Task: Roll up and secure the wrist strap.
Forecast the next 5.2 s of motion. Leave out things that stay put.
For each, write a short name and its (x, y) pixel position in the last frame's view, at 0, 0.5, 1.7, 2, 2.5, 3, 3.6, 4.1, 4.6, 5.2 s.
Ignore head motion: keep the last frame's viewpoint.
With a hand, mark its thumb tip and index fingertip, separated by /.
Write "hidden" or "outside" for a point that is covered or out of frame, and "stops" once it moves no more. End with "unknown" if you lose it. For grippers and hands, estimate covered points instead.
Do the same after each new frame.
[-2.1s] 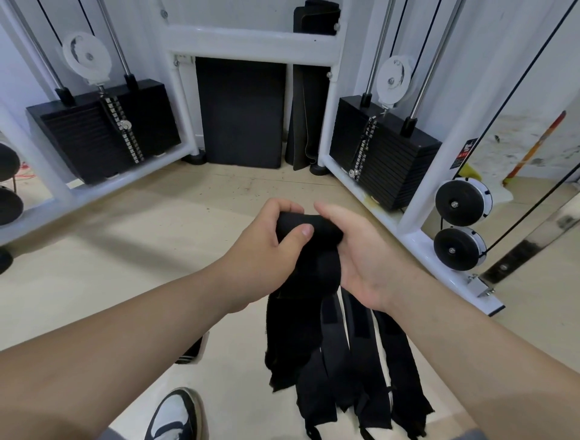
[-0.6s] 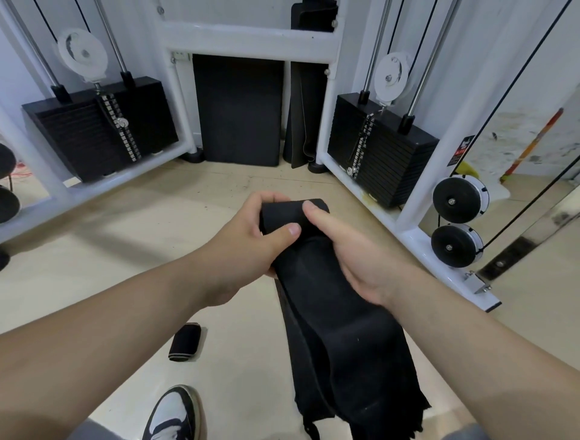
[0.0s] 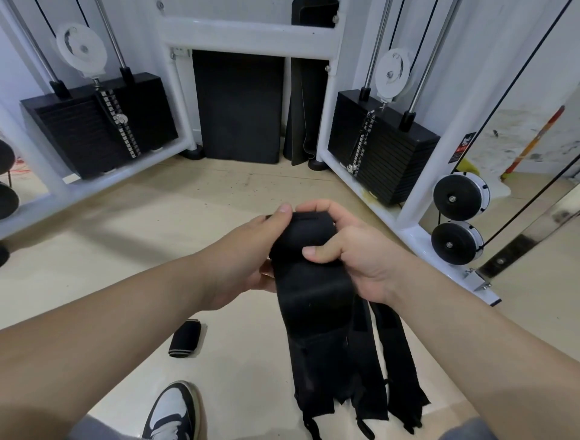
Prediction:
black XTEP wrist strap: (310, 268) (303, 252) (291, 246) (296, 241) (323, 233) (314, 228) (308, 224) (309, 229) (317, 231) (321, 235)
left hand: (292, 205)/(307, 226) (300, 217)/(298, 193) (312, 208)/(318, 239) (309, 226)/(311, 233) (285, 257)/(280, 248) (281, 229)/(286, 239) (297, 227)/(286, 234) (306, 224)/(295, 230) (328, 236)/(285, 237) (311, 251)/(307, 221)
right hand: (306, 258)/(293, 214) (309, 202)/(280, 222) (294, 238)/(303, 204) (310, 211)/(290, 224) (326, 217)/(315, 223) (315, 214)/(309, 225) (303, 213)/(294, 218) (302, 208)/(280, 229) (303, 219)/(288, 232) (320, 207)/(309, 226)

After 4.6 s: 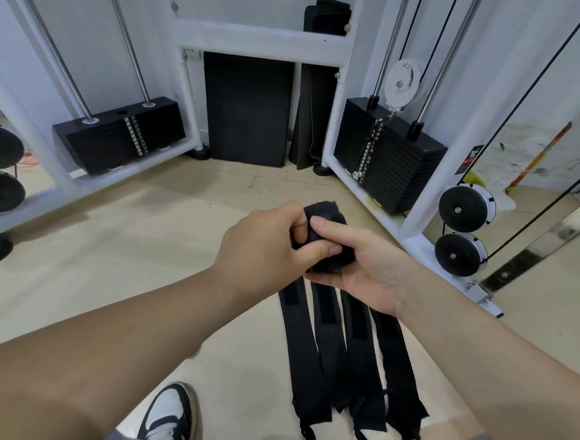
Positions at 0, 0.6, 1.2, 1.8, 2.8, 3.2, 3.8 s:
black XTEP wrist strap: (326, 237) (328, 241) (327, 249) (321, 252) (311, 250) (272, 285) (227, 354)
left hand: (337, 243)/(294, 241) (319, 257)/(316, 226) (329, 270)/(324, 232) (319, 275)/(315, 242) (328, 263)/(300, 242) (284, 318)/(261, 291) (234, 352)/(221, 356)
right hand: (312, 224)/(296, 237) (329, 213)/(316, 231) (338, 218)/(305, 255) (319, 229)/(305, 242) (322, 231)/(307, 244) (291, 277)/(284, 308) (254, 327)/(257, 338)

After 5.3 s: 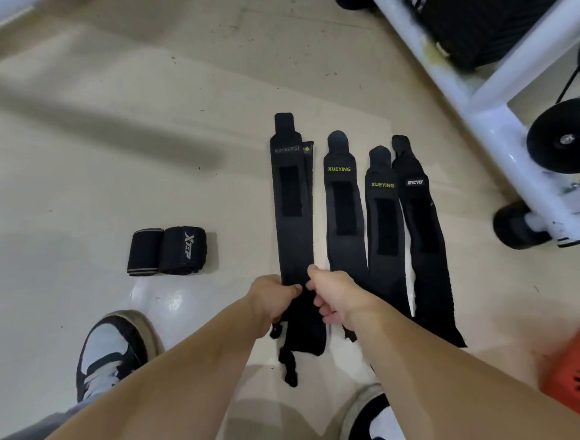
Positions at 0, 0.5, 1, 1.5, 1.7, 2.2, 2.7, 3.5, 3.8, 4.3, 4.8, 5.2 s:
black BOKEERSI wrist strap pair with gray stripes: (295, 249) (287, 277) (251, 343) hidden hidden hidden hidden hidden hidden hidden hidden hidden
left hand: (296, 289)/(294, 294) (274, 326)/(284, 322) (264, 250)/(266, 255) (326, 256)/(312, 274) (295, 216)/(241, 268) unknown
right hand: (313, 269)/(307, 289) (297, 279)/(301, 285) (284, 327)/(268, 320) (343, 179)/(312, 196) (359, 125)/(316, 163) (474, 84)/(395, 104) outside/(361, 24) outside unknown

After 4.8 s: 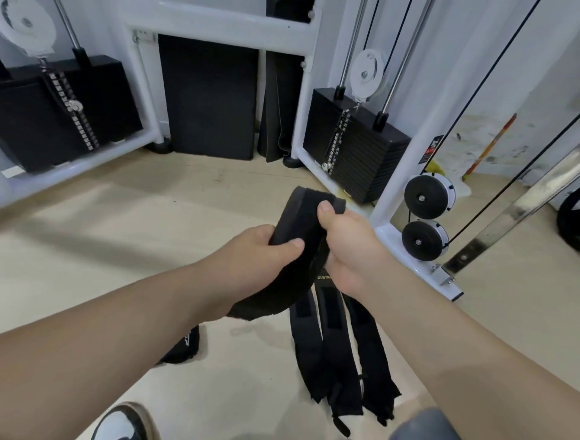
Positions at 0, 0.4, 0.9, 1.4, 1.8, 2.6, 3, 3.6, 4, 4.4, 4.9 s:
black BOKEERSI wrist strap pair with gray stripes: (297, 263) (282, 281) (293, 268) (280, 254) (278, 257) (278, 286) (283, 296) (281, 285) (286, 289) (281, 289) (284, 282)
left hand: (302, 235)/(302, 245) (280, 210)/(283, 211) (299, 234)/(302, 242) (275, 213)/(283, 217) (250, 224)/(264, 220) (279, 243)/(287, 234) (271, 238)/(284, 241) (263, 219)/(271, 215) (267, 203)/(275, 221) (283, 219)/(273, 217) (282, 229)/(279, 214)
right hand: (320, 206)/(308, 206) (284, 218)/(265, 238) (310, 208)/(303, 216) (286, 218)/(274, 225) (296, 210)/(290, 227) (291, 235)/(279, 232) (281, 231)/(273, 236) (294, 235)/(283, 221) (289, 235)/(277, 218) (290, 229)/(280, 208) (286, 226)/(281, 214)

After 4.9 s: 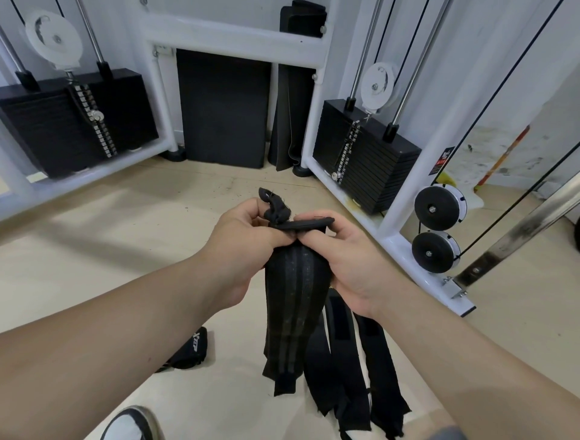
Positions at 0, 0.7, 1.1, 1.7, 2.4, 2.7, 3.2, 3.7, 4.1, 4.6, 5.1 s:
black BOKEERSI wrist strap pair with gray stripes: (295, 290) (299, 294) (295, 293) (283, 296) (283, 300) (296, 293) (277, 296) (295, 292) (285, 285) (287, 293) (272, 285)
left hand: (293, 238)/(291, 223) (284, 235)/(308, 215) (280, 229)/(297, 208) (290, 215)/(284, 221) (295, 215)/(291, 229) (291, 238)/(302, 230) (280, 234)/(295, 221) (282, 221)/(307, 236) (289, 216)/(293, 215) (294, 229)/(302, 226) (288, 225)/(283, 215)
right hand: (297, 235)/(293, 223) (311, 227)/(293, 222) (313, 239)/(308, 226) (298, 234)/(285, 218) (301, 239)/(292, 224) (306, 233)/(300, 218) (305, 240)/(293, 215) (307, 236)/(290, 217) (312, 234)/(292, 201) (299, 230)/(293, 215) (301, 221)/(285, 209)

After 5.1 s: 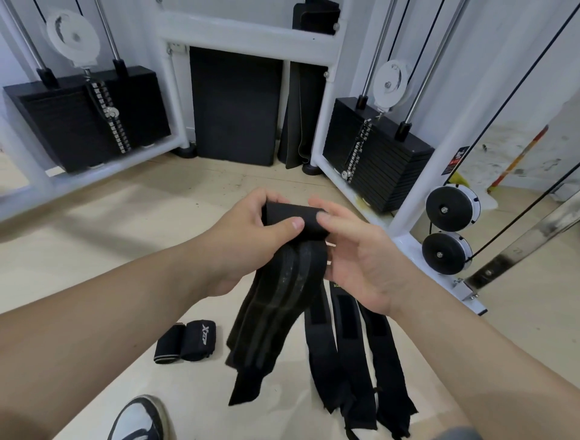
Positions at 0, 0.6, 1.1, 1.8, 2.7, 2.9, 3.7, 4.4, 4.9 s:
black BOKEERSI wrist strap pair with gray stripes: (283, 281) (305, 275) (295, 290) (295, 293) (293, 288) (300, 285) (289, 278) (308, 249) (300, 246)
left hand: (300, 221)/(295, 212) (303, 197)/(320, 220) (310, 212)/(314, 221) (302, 236)/(303, 231) (314, 248)/(304, 219) (311, 216)/(303, 225) (303, 250)/(309, 214) (306, 229)/(308, 225) (295, 248)/(307, 212)
right hand: (314, 218)/(297, 206) (317, 226)/(307, 209) (305, 225)/(291, 220) (305, 230)/(298, 219) (306, 218)/(291, 217) (305, 232)/(296, 218) (309, 210)/(279, 234) (313, 249)/(308, 213) (310, 227)/(291, 232)

